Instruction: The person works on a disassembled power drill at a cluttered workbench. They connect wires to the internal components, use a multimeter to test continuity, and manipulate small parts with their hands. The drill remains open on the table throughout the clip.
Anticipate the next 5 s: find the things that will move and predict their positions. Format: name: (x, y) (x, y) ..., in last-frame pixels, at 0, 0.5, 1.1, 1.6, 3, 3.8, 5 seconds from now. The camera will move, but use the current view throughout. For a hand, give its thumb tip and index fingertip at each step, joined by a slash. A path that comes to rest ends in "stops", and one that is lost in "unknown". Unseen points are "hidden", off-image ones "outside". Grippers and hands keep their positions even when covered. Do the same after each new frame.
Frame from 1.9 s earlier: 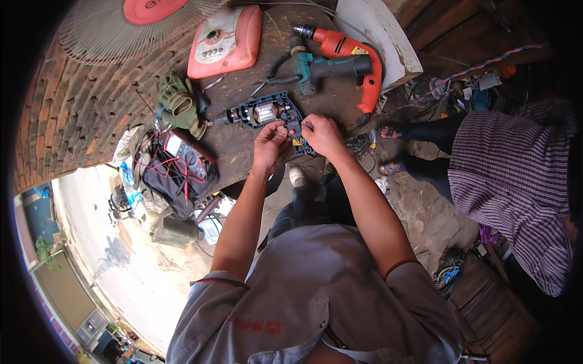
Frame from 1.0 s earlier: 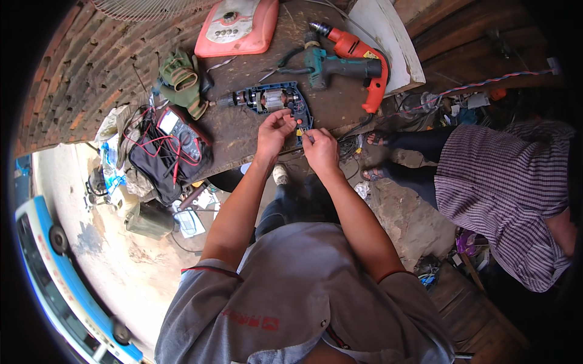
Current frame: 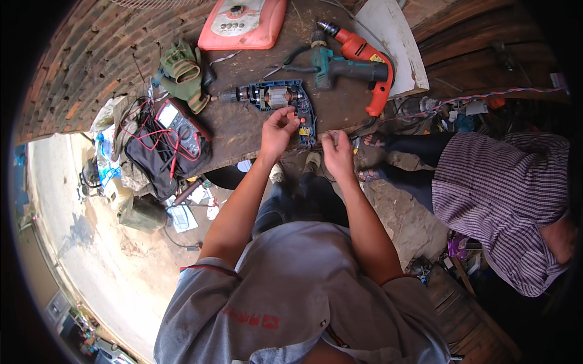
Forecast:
small blue screwdriver: (324, 137) (334, 104) (330, 97) stops
teal cordless drill: (338, 67) (338, 67) (332, 64) (391, 110) (350, 158) (355, 157) (340, 152)
left hand: (297, 120)/(294, 109) (303, 150)/(297, 141) (318, 142)/(300, 141) (322, 137)/(303, 140) (325, 140)/(308, 140) stops
right hand: (328, 133)/(329, 136) (341, 110)/(341, 104) (348, 74)/(341, 52) (380, 132)/(381, 110) (358, 172)/(354, 141) (361, 174)/(359, 141) (352, 170)/(343, 134)

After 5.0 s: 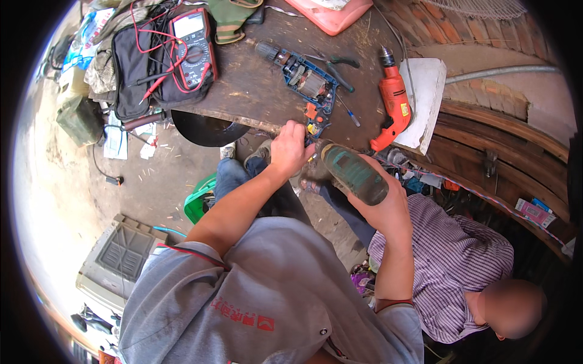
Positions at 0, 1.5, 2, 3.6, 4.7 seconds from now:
teal cordless drill: (353, 173) (370, 179) (370, 179) (363, 181) (376, 98)
right hand: (351, 192)/(361, 158) (362, 196)/(368, 177) (363, 195)/(368, 178) (359, 197)/(369, 165) (359, 114)/(361, 100)

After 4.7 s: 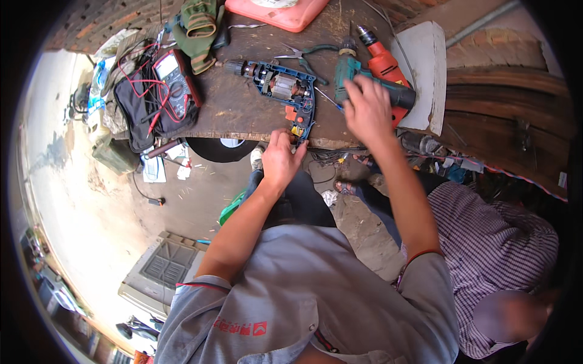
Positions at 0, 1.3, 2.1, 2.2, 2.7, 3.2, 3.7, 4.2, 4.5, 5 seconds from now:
black power cord with yellow plug: (323, 162) (325, 155) (371, 233) (372, 251) (351, 295) (364, 301) (391, 287) (396, 319) (389, 312) (377, 306)
left hand: (305, 143)/(292, 141) (286, 132)/(289, 126) (241, 129)/(241, 123) (261, 156)/(262, 153) (322, 237)/(321, 237) (339, 223)/(346, 225) (369, 308)/(375, 305) (361, 231)/(366, 238) (367, 242)/(370, 244) (374, 288)/(371, 281)
right hand: (350, 104)/(347, 88) (290, 148)/(293, 145) (396, 268)/(398, 261) (401, 300)/(406, 292) outside outside (395, 304)/(393, 300) outside (418, 351)/(420, 347) (399, 328)/(405, 324)

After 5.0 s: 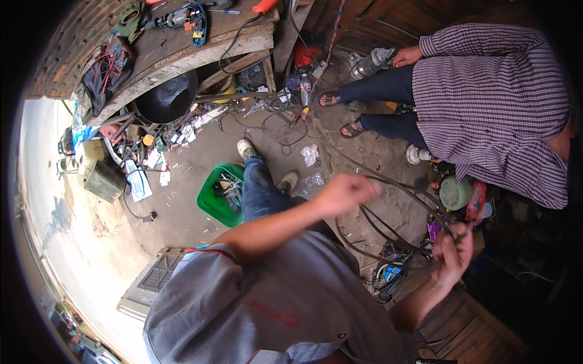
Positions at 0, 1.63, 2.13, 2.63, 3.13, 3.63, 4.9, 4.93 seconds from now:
black power cord with yellow plug: (396, 223) (463, 273) (463, 289) (380, 219) (422, 253) (460, 277) (468, 265) (469, 265)
left hand: (374, 191)/(369, 189) (361, 145)/(365, 164) (331, 150)/(334, 149) (385, 276)/(394, 272) (383, 199)/(390, 164) (327, 178)/(329, 176) (339, 206)/(339, 194) (342, 202)/(339, 193)
right hand: (446, 239)/(452, 229) (504, 347)/(511, 337) (502, 357)/(507, 349) (419, 242)/(418, 226) (475, 300)/(476, 286) (512, 329)/(517, 318) (517, 330)/(512, 326) (518, 335)/(514, 332)

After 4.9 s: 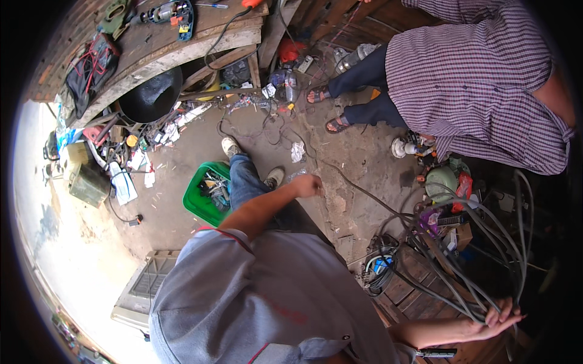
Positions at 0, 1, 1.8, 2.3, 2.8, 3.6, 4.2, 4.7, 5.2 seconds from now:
black power cord with yellow plug: (460, 250) (405, 216) (447, 292) (410, 287) (358, 209) (233, 128) (121, 64) (126, 59) (113, 71)
left hand: (327, 194)/(324, 186) (401, 267)/(401, 258) (331, 149)/(325, 167) (257, 137)/(263, 139) (180, 129)/(185, 124) (141, 106)/(150, 91) (115, 71)/(115, 65) (113, 55)/(120, 50) (114, 68)/(117, 65)
right hand: (519, 317)/(514, 314) (435, 245)/(424, 234) outside/(489, 354) (503, 341)/(499, 334) unknown

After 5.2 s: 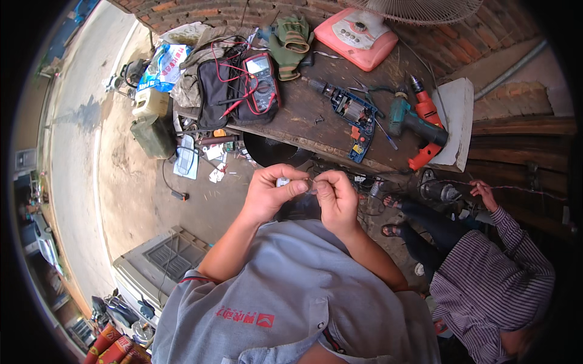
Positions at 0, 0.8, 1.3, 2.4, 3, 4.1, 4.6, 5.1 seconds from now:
black power cord with yellow plug: (301, 185) (236, 172) (221, 178) (248, 156) (254, 161) (268, 151) (263, 154) (259, 158)
red multimeter probe: (231, 108) (231, 108) (238, 101) (265, 129) (266, 137) (289, 128) (283, 131) (277, 136)
black multimeter probe: (228, 101) (228, 101) (228, 102) (276, 143) (278, 151) (297, 140) (293, 144) (288, 148)
left hand: (304, 185)/(305, 178) (251, 171)/(250, 168) (235, 180)/(235, 175) (258, 153)/(253, 148) (266, 158)/(261, 153) (274, 154)/(273, 146) (272, 157)/(269, 147) (268, 162)/(266, 153)
right hand: (318, 182)/(316, 181) (259, 123)/(259, 128) (244, 90)/(243, 103) (277, 134)/(269, 131) (272, 142)/(267, 143) (294, 131)/(288, 130) (289, 135)/(284, 134) (283, 138)/(278, 139)

